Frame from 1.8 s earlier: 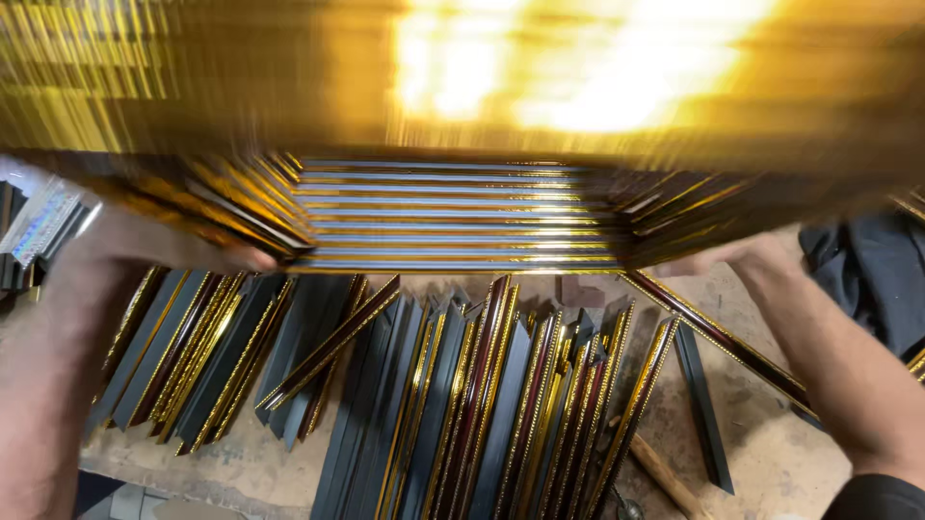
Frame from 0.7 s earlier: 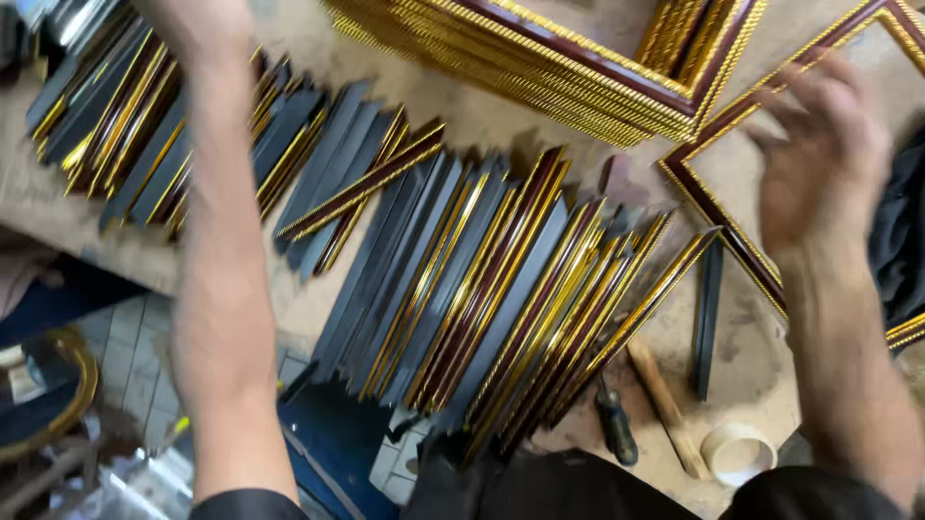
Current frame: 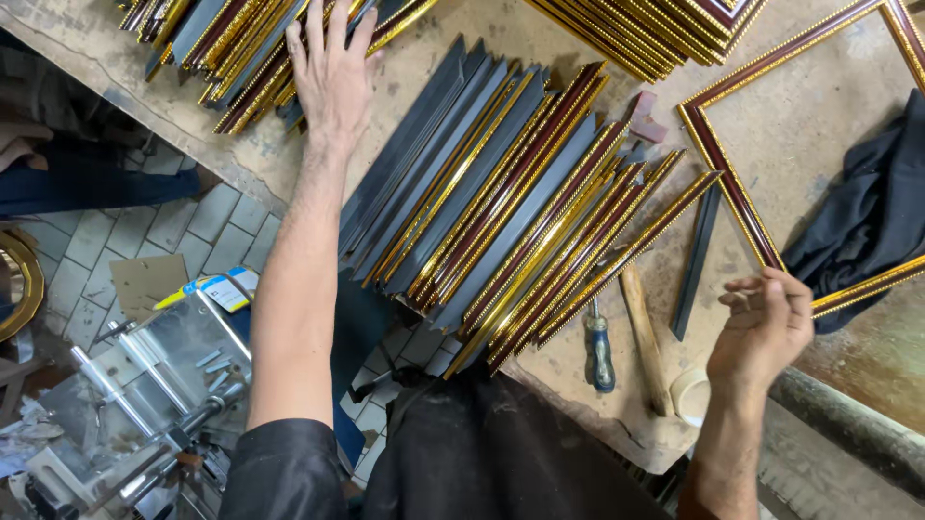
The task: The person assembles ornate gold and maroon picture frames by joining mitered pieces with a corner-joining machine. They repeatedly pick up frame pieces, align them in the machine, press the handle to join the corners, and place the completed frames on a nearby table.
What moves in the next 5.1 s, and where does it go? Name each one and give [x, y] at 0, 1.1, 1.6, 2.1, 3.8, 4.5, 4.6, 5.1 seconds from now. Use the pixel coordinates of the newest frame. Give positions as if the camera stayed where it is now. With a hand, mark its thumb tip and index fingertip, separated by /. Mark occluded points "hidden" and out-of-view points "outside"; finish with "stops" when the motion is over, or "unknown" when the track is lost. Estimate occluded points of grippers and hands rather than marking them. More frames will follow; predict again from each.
short gold and maroon frame piece: hidden outside outside outside hidden outside [177, 517] outside
long gold and maroon frame piece: hidden hidden hidden [363, 468] hidden [347, 388] [353, 390] [346, 429]
left hand: [375, 52]/[365, 6] outside outside outside [186, 519]/[175, 518] outside/[172, 517] [192, 516]/[172, 512] outside
right hand: [775, 283]/[766, 278] [437, 181]/[417, 171] [424, 285]/[411, 264] outside unknown

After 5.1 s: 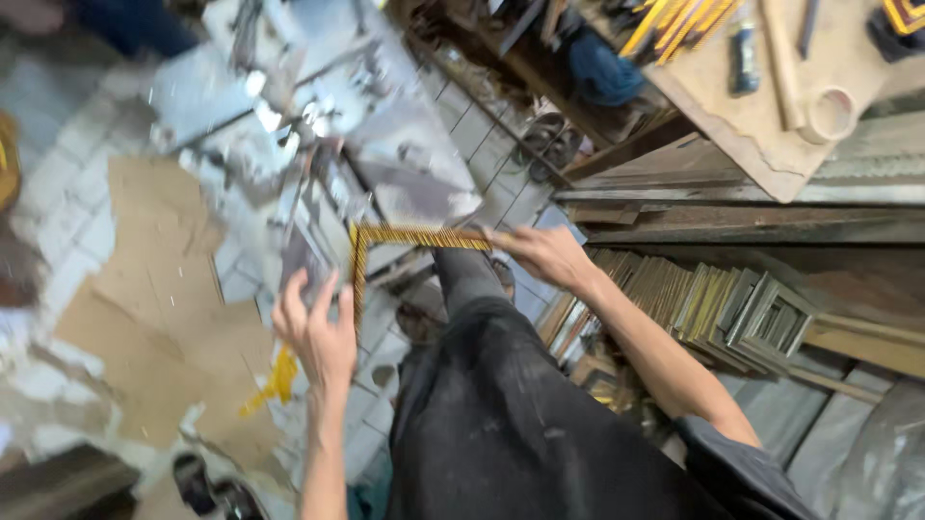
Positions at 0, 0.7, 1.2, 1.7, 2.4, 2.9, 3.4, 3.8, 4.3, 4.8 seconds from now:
long gold and maroon frame piece: [448, 238] [811, 44] [811, 44] [811, 44] hidden hidden hidden hidden hidden hidden
short gold and maroon frame piece: hidden hidden hidden outside [359, 232] [350, 236] [351, 233] [350, 224] [345, 209] [362, 342]
long gold and maroon frame piece: hidden hidden hidden outside [605, 48] [449, 200] [455, 198] [446, 195] [446, 183] [439, 271]
left hand: [346, 289]/[333, 276] outside outside outside [372, 280]/[354, 256] [365, 241]/[351, 222] [366, 230]/[352, 214] [365, 231]/[354, 219] [360, 220]/[352, 209] [427, 274]/[423, 259]
right hand: [510, 247]/[487, 227] outside [758, 16]/outside [746, 10]/[762, 11] [611, 125]/[604, 104] [436, 205]/[427, 186] [431, 197]/[419, 182] [424, 198]/[425, 185] [422, 193]/[417, 175] [489, 263]/[492, 233]

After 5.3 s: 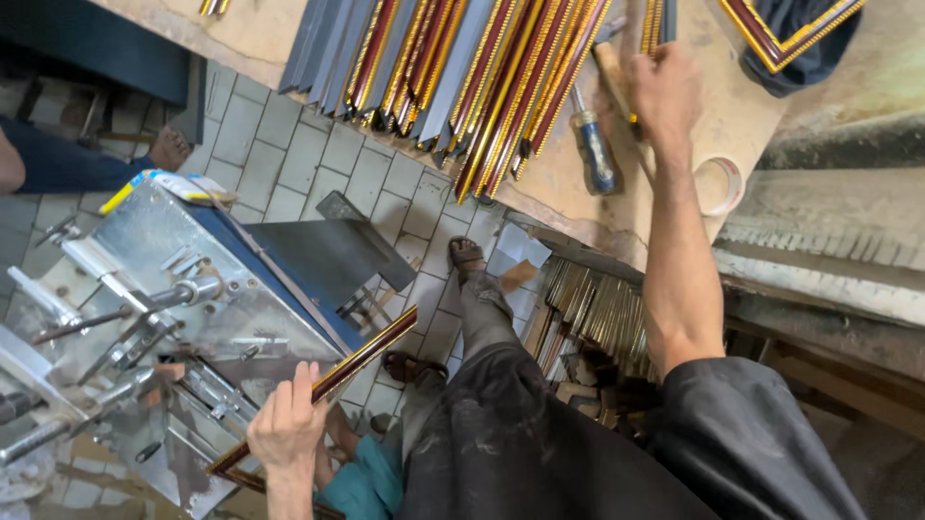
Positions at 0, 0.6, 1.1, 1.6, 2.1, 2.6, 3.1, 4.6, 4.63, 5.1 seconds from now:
short gold and maroon frame piece: hidden hidden [349, 318] [294, 340] [305, 334] [289, 343] [294, 351] outside outside outside
long gold and maroon frame piece: [645, 36] [448, 383] [391, 470] [377, 461] [364, 445] [371, 459] [378, 469] [243, 496] [238, 512] [211, 493]
short gold and maroon frame piece: [257, 484] outside outside outside outside outside outside [353, 367] [346, 381] [298, 329]
long gold and maroon frame piece: [332, 378] [416, 464] outside [227, 453] [232, 432] [224, 448] [237, 465] [414, 494] [409, 499] [379, 437]
left hand: [314, 369]/[303, 369] [389, 454]/[372, 457] outside [246, 421]/[225, 409] [250, 394]/[230, 388] [241, 393]/[190, 400] [233, 395]/[224, 400] [277, 360]/[265, 365] [273, 354]/[262, 362] [244, 402]/[224, 392]
right hand: [642, 60]/[654, 58] [419, 409]/[419, 392] [395, 337]/[364, 332] [320, 347]/[302, 338] [313, 342]/[285, 336] [294, 349]/[295, 338] [283, 355]/[289, 343] [405, 458]/[420, 458] [390, 444]/[394, 437] [317, 337]/[299, 328]

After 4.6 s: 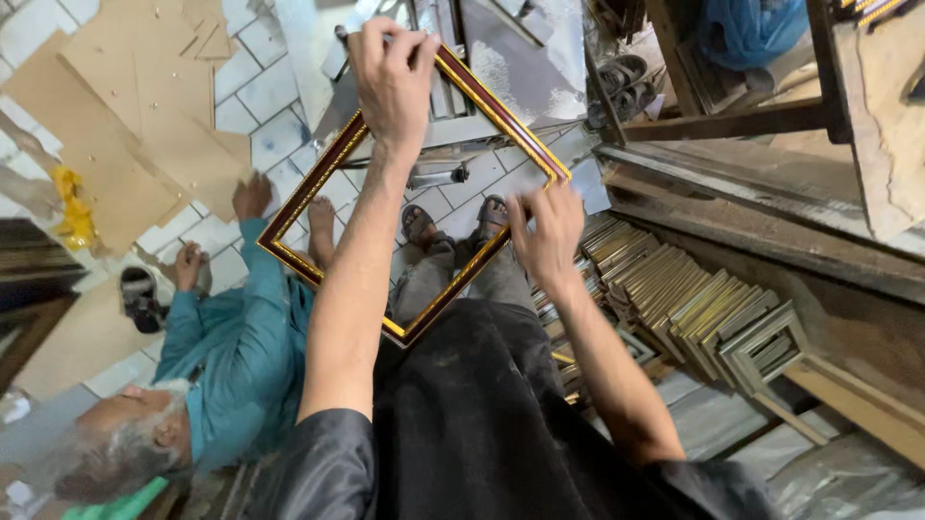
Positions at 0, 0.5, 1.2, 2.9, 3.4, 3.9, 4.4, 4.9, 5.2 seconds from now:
short gold and maroon frame piece: [306, 272] [365, 232] [361, 233] hidden hidden hidden hidden hidden hidden
long gold and maroon frame piece: [332, 159] [321, 125] [323, 124] hidden hidden hidden hidden hidden hidden
short gold and maroon frame piece: [499, 113] [491, 25] [487, 22] hidden hidden hidden hidden hidden hidden
long gold and maroon frame piece: [477, 263] [493, 187] [497, 186] hidden hidden hidden hidden hidden hidden
short gold and maroon frame piece: hidden hidden hidden hidden outside outside [621, 79] [429, 245] [415, 168]
long gold and maroon frame piece: hidden hidden hidden hidden hidden hidden hidden outside [688, 20]
left hand: [436, 41]/[417, 44] [382, 68]/[376, 38] [395, 41]/[382, 16] [588, 32]/outside [619, 11]/outside outside [599, 103]/[599, 82] [438, 283]/[409, 261] [455, 221]/[442, 187]
right hand: [503, 198]/[517, 191] [496, 50]/[497, 21] [487, 33]/[490, 16] unknown

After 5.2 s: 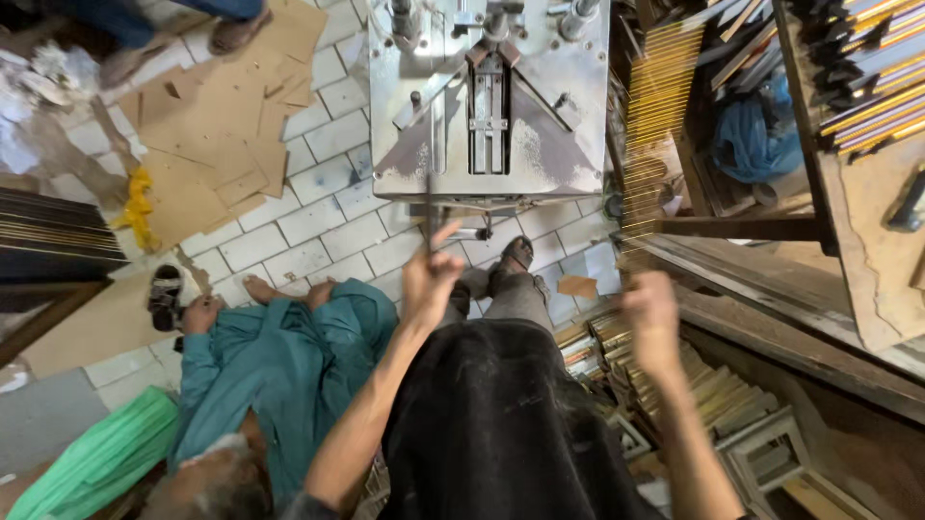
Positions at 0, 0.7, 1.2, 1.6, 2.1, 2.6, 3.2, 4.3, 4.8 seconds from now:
short gold and maroon frame piece: [431, 217] [448, 118] [446, 94] [442, 96] [450, 89] [448, 81] hidden hidden hidden
long gold and maroon frame piece: [653, 137] [542, 141] [546, 107] [549, 110] [550, 106] [554, 104] outside outside outside
short gold and maroon frame piece: hidden hidden hidden hidden hidden hidden hidden outside [449, 124]
long gold and maroon frame piece: hidden hidden hidden hidden hidden hidden hidden outside [752, 149]
left hand: [456, 263]/[450, 235] [429, 160]/[434, 127] [461, 108]/[455, 84] [461, 99]/[457, 79] [462, 94]/[456, 77] [452, 94]/[447, 78] [641, 26]/[646, 2] outside [415, 164]/[418, 131]
right hand: [647, 298]/[628, 291] [575, 198]/[570, 168] [531, 107]/[530, 80] [529, 102]/[527, 78] [525, 96]/[530, 80] [518, 92]/[526, 73] [887, 210]/outside outside [768, 144]/[791, 114]

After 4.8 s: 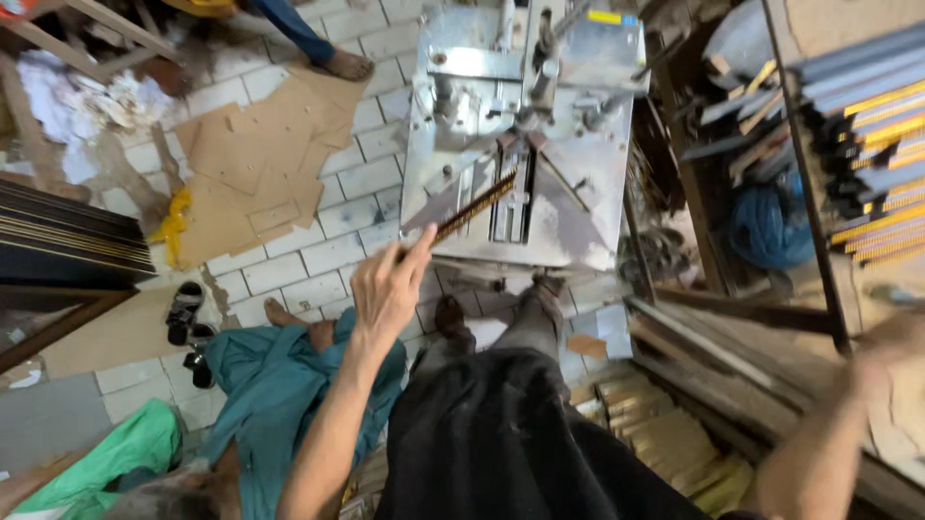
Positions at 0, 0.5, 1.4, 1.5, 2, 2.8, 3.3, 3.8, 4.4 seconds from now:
short gold and maroon frame piece: hidden hidden hidden hidden hidden hidden hidden [859, 244] [550, 186]
long gold and maroon frame piece: outside outside outside outside outside outside outside [638, 323] [540, 288]
short gold and maroon frame piece: [465, 214] [461, 163] [455, 168] [456, 158] [460, 161] [486, 193] [510, 223] [375, 333] [390, 329]
long gold and maroon frame piece: [783, 255] [545, 190] [549, 192] [551, 183] [557, 191] [525, 237] [596, 219] [514, 350] [423, 207]
left hand: [429, 247]/[434, 218] [459, 179]/[454, 164] [469, 166]/[463, 150] [466, 167]/[462, 152] [469, 163]/[466, 150] [502, 228]/[527, 208] [605, 201]/[607, 178] [535, 336]/[510, 322] [433, 222]/[442, 194]
right hand: [796, 261]/[821, 238] [570, 235]/[567, 210] [529, 176]/[536, 166] [529, 175]/[536, 167] [534, 168]/[535, 156] [889, 248]/[922, 259] outside [672, 307]/[668, 303] [574, 230]/[561, 202]

